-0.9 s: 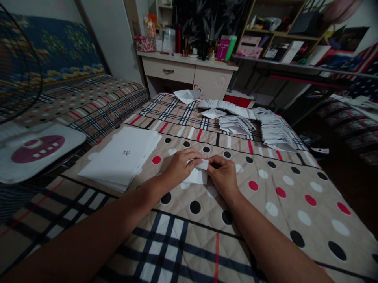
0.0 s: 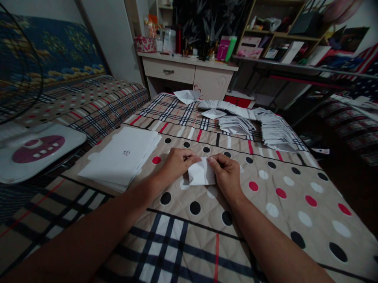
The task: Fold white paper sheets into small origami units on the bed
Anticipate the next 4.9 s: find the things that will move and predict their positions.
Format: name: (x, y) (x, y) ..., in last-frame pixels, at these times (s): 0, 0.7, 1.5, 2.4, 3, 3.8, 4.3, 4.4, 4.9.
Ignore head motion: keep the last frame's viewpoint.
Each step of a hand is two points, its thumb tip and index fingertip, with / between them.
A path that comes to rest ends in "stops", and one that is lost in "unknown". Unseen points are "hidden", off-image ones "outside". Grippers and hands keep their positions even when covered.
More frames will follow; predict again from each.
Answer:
small folded white paper: (201, 172) (198, 155) (197, 155) (208, 171) (202, 180) (200, 182) stops
left hand: (200, 159)/(198, 162) (196, 150)/(195, 152) (189, 144)/(187, 151) (200, 155)/(196, 148) (201, 173)/(199, 169) (192, 177)/(195, 177) (190, 176)/(194, 179) (190, 178)/(196, 176) (191, 178)/(195, 180)
right hand: (210, 158)/(208, 164) (203, 158)/(208, 162) (204, 158)/(207, 163) (213, 154)/(216, 159) (202, 173)/(206, 169) (208, 181)/(207, 182) (212, 185)/(203, 188) (213, 184)/(203, 184) (211, 184)/(204, 188)

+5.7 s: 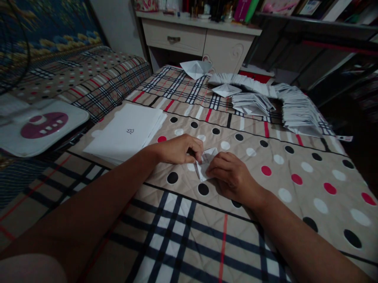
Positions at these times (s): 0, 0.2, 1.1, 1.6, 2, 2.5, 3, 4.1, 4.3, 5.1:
small folded white paper: (206, 164) (206, 165) (208, 163) (215, 155) (217, 156) (213, 154) (221, 146) (219, 150) (215, 147) (215, 151)
left hand: (197, 162)/(201, 167) (197, 163)/(200, 168) (201, 170)/(197, 157) (209, 158)/(206, 152) (209, 151)/(210, 144) (205, 140)/(209, 138) (218, 161)/(214, 133) (217, 162)/(224, 151) (216, 155)/(216, 159) (209, 150)/(214, 135)
right hand: (215, 174)/(208, 180) (216, 178)/(208, 182) (211, 169)/(217, 150) (215, 158)/(217, 163) (217, 156)/(217, 164) (214, 159)/(213, 165) (222, 150)/(223, 160) (227, 149)/(229, 149) stops

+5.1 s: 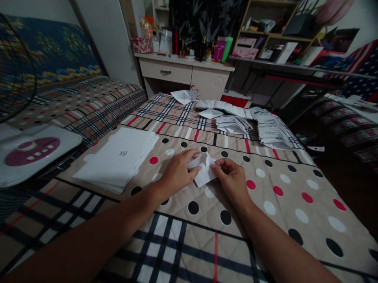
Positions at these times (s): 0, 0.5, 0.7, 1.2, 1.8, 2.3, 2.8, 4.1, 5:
small folded white paper: (203, 169) (203, 173) (202, 175) (204, 174) (199, 177) (195, 183) (196, 184) (193, 179) (203, 168)
left hand: (198, 168)/(201, 154) (197, 163)/(200, 161) (197, 161)/(199, 162) (201, 169)/(203, 167) (194, 173)/(195, 168) (189, 173)/(192, 177) (189, 175)/(193, 178) (193, 182)/(188, 175) (201, 169)/(188, 168)
right hand: (211, 165)/(214, 169) (207, 162)/(212, 171) (205, 165)/(211, 172) (211, 161)/(211, 170) (204, 174)/(204, 170) (210, 185)/(198, 186) (211, 184)/(200, 188) (205, 186)/(201, 192) (209, 166)/(208, 166)

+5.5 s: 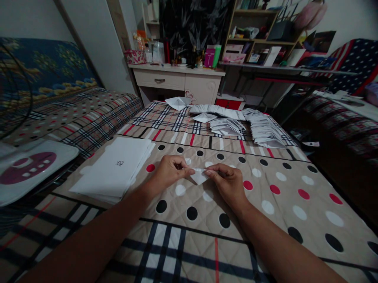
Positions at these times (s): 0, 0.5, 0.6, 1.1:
left hand: (194, 171)/(187, 173) (195, 171)/(191, 170) (197, 173)/(194, 170) (191, 160)/(186, 169)
right hand: (206, 171)/(205, 173) (204, 170)/(203, 172) (203, 171)/(200, 172) (203, 170)/(208, 187)

